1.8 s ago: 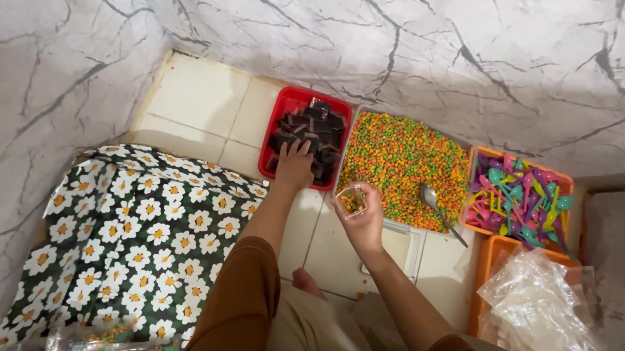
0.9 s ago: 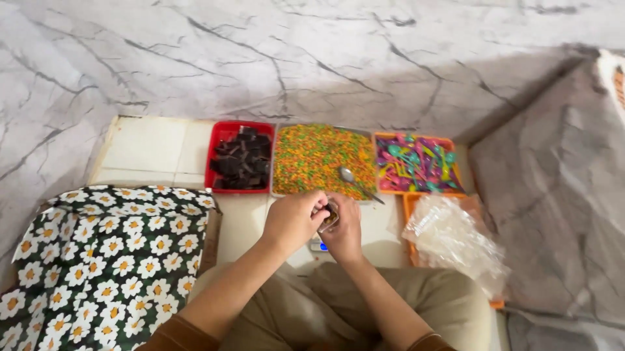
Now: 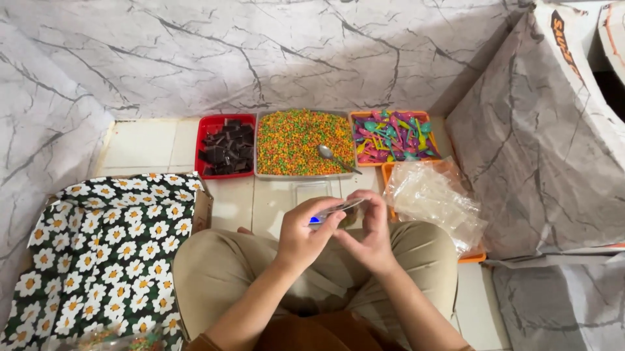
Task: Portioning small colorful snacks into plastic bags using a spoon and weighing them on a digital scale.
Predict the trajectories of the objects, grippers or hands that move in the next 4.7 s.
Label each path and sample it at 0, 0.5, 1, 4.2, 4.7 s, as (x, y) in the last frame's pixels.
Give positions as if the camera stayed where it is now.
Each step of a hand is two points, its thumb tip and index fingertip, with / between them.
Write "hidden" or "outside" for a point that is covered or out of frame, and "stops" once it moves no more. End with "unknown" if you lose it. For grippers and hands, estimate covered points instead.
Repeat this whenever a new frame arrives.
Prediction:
clear snack bag with yellow spoon: (343, 214) (341, 240) (337, 238) outside outside
left hand: (344, 214)/(344, 200) (342, 225)/(343, 217) (336, 226)/(338, 223) outside outside
right hand: (333, 225)/(361, 194) (345, 226)/(349, 217) (343, 226)/(345, 221) unknown

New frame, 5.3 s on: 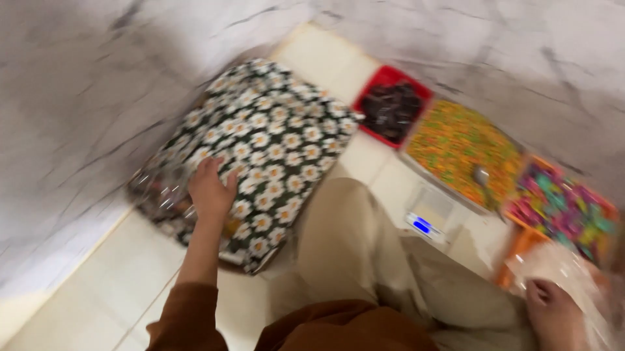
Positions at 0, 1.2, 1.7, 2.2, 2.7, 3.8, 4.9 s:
clear plastic zip bag: hidden hidden (591, 276) outside (622, 274) (537, 266) (548, 203)
left hand: (236, 175)/(222, 162) (406, 222)/(403, 209) (411, 223)/(407, 211) (427, 225)/(424, 213) (602, 309)/outside (515, 251)/(535, 236) (547, 205)/(551, 196)
right hand: (533, 287)/(536, 287) (604, 285)/(599, 282) (595, 274)/(602, 270) outside (610, 302)/outside (539, 281)/(546, 268) (539, 227)/(544, 233)

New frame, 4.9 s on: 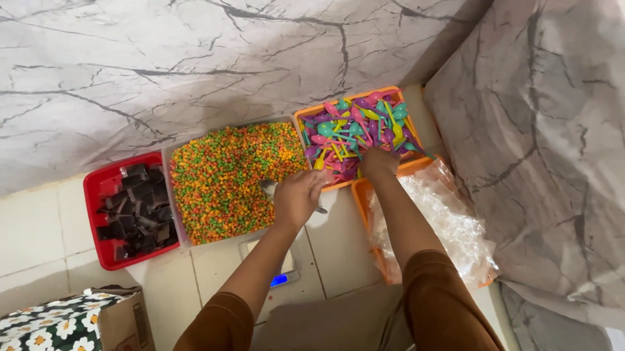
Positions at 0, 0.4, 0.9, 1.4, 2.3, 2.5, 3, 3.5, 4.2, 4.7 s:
clear plastic zip bag: (323, 182) (314, 193) (289, 271) (206, 260) (221, 222) (223, 220) (231, 218) (205, 218) (225, 218) (230, 216)
small teal plastic spoon: hidden hidden (284, 274) (209, 272) (219, 226) (220, 223) hidden hidden hidden hidden
metal spoon: (272, 189) (272, 189) (272, 189) (272, 189) (265, 183) (262, 181) (238, 197) (275, 185) (269, 182) (233, 196)
left hand: (324, 186)/(320, 173) (327, 202)/(307, 167) (314, 283)/(273, 240) (230, 269)/(192, 245) (242, 226)/(205, 213) (243, 222)/(206, 210) (255, 224)/(212, 205) (232, 215)/(185, 206) (246, 222)/(208, 205) (254, 224)/(210, 202)
right hand: (363, 164)/(371, 159) (383, 150)/(380, 149) (324, 263)/(319, 249) (323, 205)/(332, 198) (283, 173)/(276, 174) (289, 164)/(282, 168) (247, 176)/(244, 183) (296, 167)/(296, 172) (298, 165)/(289, 170) (242, 178)/(242, 183)

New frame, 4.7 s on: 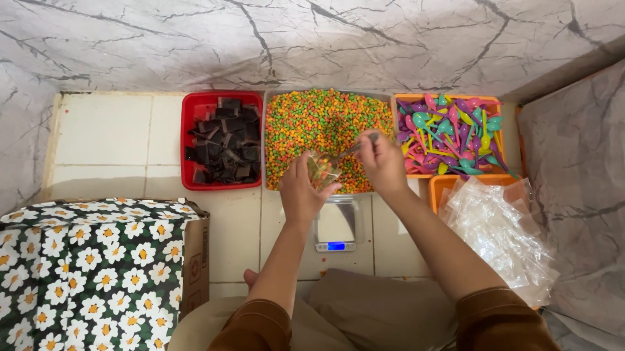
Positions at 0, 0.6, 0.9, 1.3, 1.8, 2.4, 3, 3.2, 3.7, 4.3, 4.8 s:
clear plastic zip bag: (323, 172) (295, 164) (297, 164) (306, 163) (316, 165) (306, 161) (340, 252) (345, 292) (352, 330) (324, 222) (320, 215)
small teal plastic spoon: hidden hidden hidden hidden hidden hidden (341, 255) (344, 290) (332, 248) (325, 222) (319, 215)
metal spoon: (347, 152) (357, 168) (352, 165) (355, 152) (349, 142) (365, 152) (368, 171) stops
left hand: (343, 186)/(309, 152) (325, 169)/(277, 148) (325, 168)/(280, 147) (328, 171)/(290, 144) (334, 178)/(301, 148) (326, 168)/(289, 141) (336, 276)/(358, 200) outside/(359, 262) outside/(366, 330) (305, 216)/(300, 213) (303, 206)/(289, 204)
right hand: (363, 137)/(358, 142) (383, 157)/(378, 163) (373, 160)/(364, 161) (391, 147)/(381, 148) (379, 123)/(370, 130) (385, 156)/(382, 154) (359, 234)/(353, 212) (370, 281)/(367, 273) (382, 327)/(381, 325) (430, 243)/(430, 232) (421, 238)/(420, 229)

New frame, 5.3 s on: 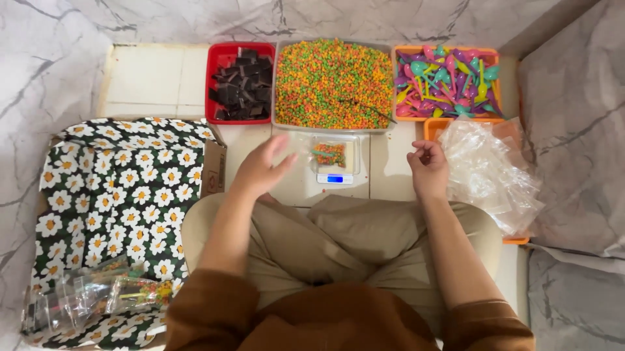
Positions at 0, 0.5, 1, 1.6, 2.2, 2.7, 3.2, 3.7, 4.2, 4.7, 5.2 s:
clear plastic zip bag: (324, 154) (324, 154) (324, 154) (324, 154) (318, 147) (287, 125) (278, 103) (288, 104) (291, 108) (316, 146) (333, 186)
dark chocolate piece: hidden hidden hidden hidden hidden hidden hidden hidden (268, 88) (312, 140) (334, 182)
left hand: (294, 153)/(286, 137) (283, 196)/(281, 195) (287, 191)/(285, 190) (286, 152)/(287, 153) (312, 140)/(311, 140) (292, 121)/(284, 109) (263, 102)/(262, 95) (261, 101)/(263, 94) (264, 89)/(262, 90) (304, 148)/(303, 147) (337, 169)/(335, 135)
right hand: (410, 155)/(414, 146) (380, 204)/(377, 199) (373, 206)/(372, 203) (370, 200)/(363, 191) (360, 183)/(359, 170) (284, 141)/(296, 104) (266, 114)/(280, 83) (277, 112)/(289, 86) (277, 119)/(293, 87) (302, 154)/(320, 117) (318, 187)/(333, 150)

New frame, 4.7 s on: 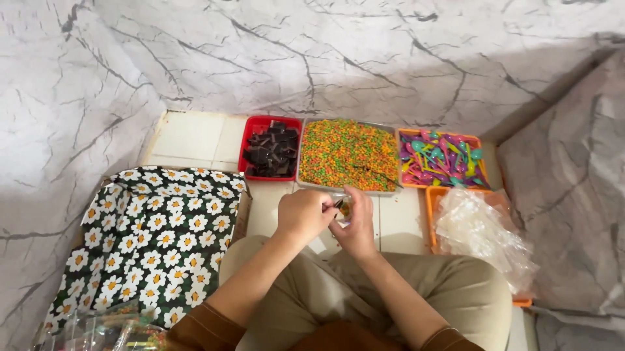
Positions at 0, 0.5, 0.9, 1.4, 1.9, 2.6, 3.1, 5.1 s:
clear plastic zip bag: (342, 210) (361, 245) (365, 251) (388, 253) (392, 284) (395, 288) (393, 289) outside
dark chocolate piece: (338, 205) (359, 242) (362, 247) (391, 255) hidden hidden hidden hidden
left hand: (331, 211)/(328, 210) (362, 230)/(361, 202) (358, 240)/(358, 223) (390, 261)/(383, 234) (399, 270)/(402, 261) (397, 273)/(399, 265) (396, 272)/(398, 267) outside
right hand: (326, 216)/(346, 186) (344, 246)/(363, 214) (347, 253)/(365, 219) (366, 253)/(414, 218) (398, 266)/(402, 259) (401, 269)/(406, 268) (397, 268)/(402, 267) (461, 227)/(464, 221)

